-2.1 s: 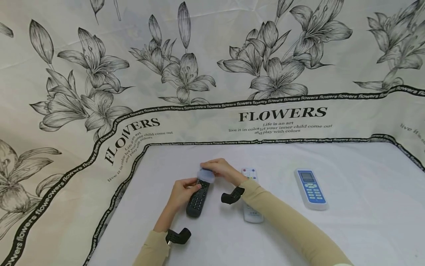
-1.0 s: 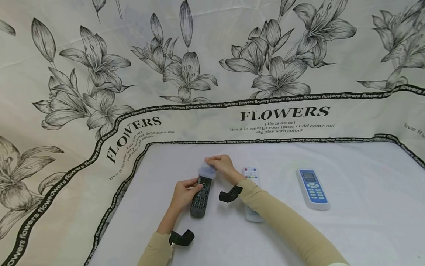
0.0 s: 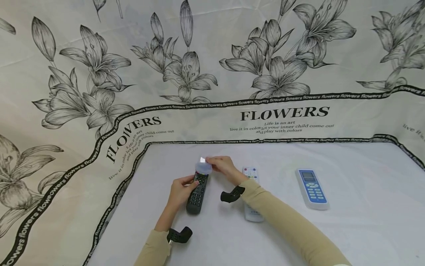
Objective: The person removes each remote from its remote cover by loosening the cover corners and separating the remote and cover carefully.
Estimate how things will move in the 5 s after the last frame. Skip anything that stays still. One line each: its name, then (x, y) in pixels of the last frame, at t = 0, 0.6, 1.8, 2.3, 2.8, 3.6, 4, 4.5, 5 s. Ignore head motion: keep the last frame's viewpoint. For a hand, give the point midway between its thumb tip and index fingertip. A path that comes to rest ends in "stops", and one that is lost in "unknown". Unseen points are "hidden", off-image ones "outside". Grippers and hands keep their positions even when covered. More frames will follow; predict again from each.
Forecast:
translucent silicone remote cover: (204, 167) (207, 164) (209, 172) (209, 173) (208, 175) (209, 178) (209, 181) (210, 183) (210, 184)
left hand: (203, 178) (200, 178) (205, 173) (209, 177) (209, 180) (209, 187) (209, 190) (209, 192) (211, 188)
right hand: (214, 159) (217, 157) (220, 163) (221, 163) (219, 164) (221, 162) (222, 165) (223, 168) (220, 163)

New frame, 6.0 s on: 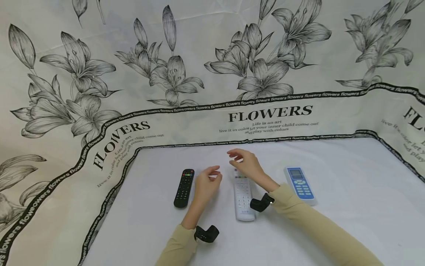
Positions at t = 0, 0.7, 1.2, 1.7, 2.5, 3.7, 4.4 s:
white remote in translucent cover: (243, 194) (243, 194) (243, 195) (243, 194) (243, 195) (243, 190) (243, 182)
left hand: (227, 170) (240, 174) (242, 176) (243, 181) (243, 182) (242, 183) (243, 180)
right hand: (235, 156) (255, 170) (254, 177) (253, 180) (254, 182) (254, 184) (257, 177)

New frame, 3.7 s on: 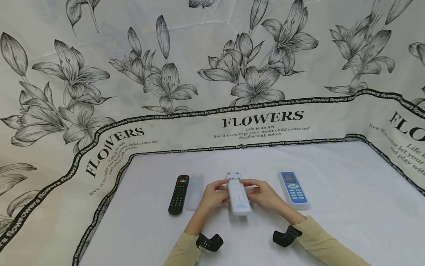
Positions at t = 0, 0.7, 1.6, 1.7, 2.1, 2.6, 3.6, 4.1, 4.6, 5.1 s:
white remote in translucent cover: (237, 194) (238, 186) (238, 176) (238, 175) (237, 177) (236, 184) (236, 191) (237, 196) stops
left hand: (236, 188) (237, 184) (239, 176) (238, 175) (237, 175) (237, 178) (236, 184) (236, 188) (231, 177) (233, 171)
right hand: (249, 188) (251, 181) (252, 171) (251, 171) (251, 172) (250, 178) (248, 186) (249, 190) (250, 181) (245, 171)

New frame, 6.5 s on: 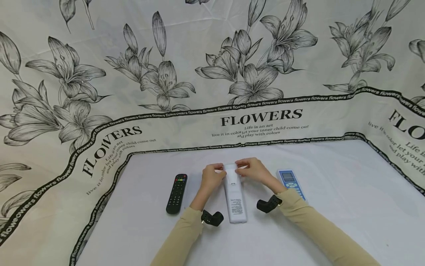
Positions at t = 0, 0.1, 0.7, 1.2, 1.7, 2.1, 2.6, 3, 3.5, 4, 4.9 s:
white remote in translucent cover: (234, 194) (234, 194) (235, 193) (235, 193) (235, 193) (238, 193) (237, 191) (237, 189) (235, 183) stops
left hand: (230, 168) (230, 168) (232, 166) (231, 167) (231, 165) (232, 163) (231, 160) (232, 159) (231, 156) (233, 157) (232, 161)
right hand: (242, 166) (243, 166) (245, 164) (244, 164) (245, 162) (246, 160) (247, 158) (247, 155) (247, 152) (248, 153) (247, 157)

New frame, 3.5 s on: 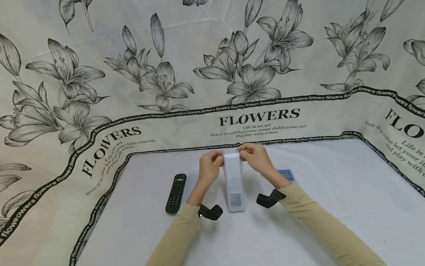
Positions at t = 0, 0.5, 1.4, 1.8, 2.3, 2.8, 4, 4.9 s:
left hand: (230, 156) (231, 157) (231, 160) (230, 161) (231, 170) (232, 167) (232, 170) (233, 172)
right hand: (245, 151) (246, 153) (245, 157) (246, 158) (247, 170) stops

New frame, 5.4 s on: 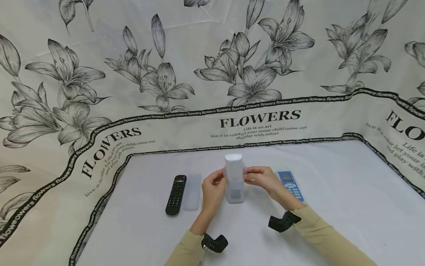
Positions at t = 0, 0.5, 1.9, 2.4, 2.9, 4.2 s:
left hand: (232, 173) (232, 174) (232, 178) (231, 179) (232, 182) (232, 185)
right hand: (249, 173) (249, 174) (250, 179) (249, 180) (249, 182) (249, 186)

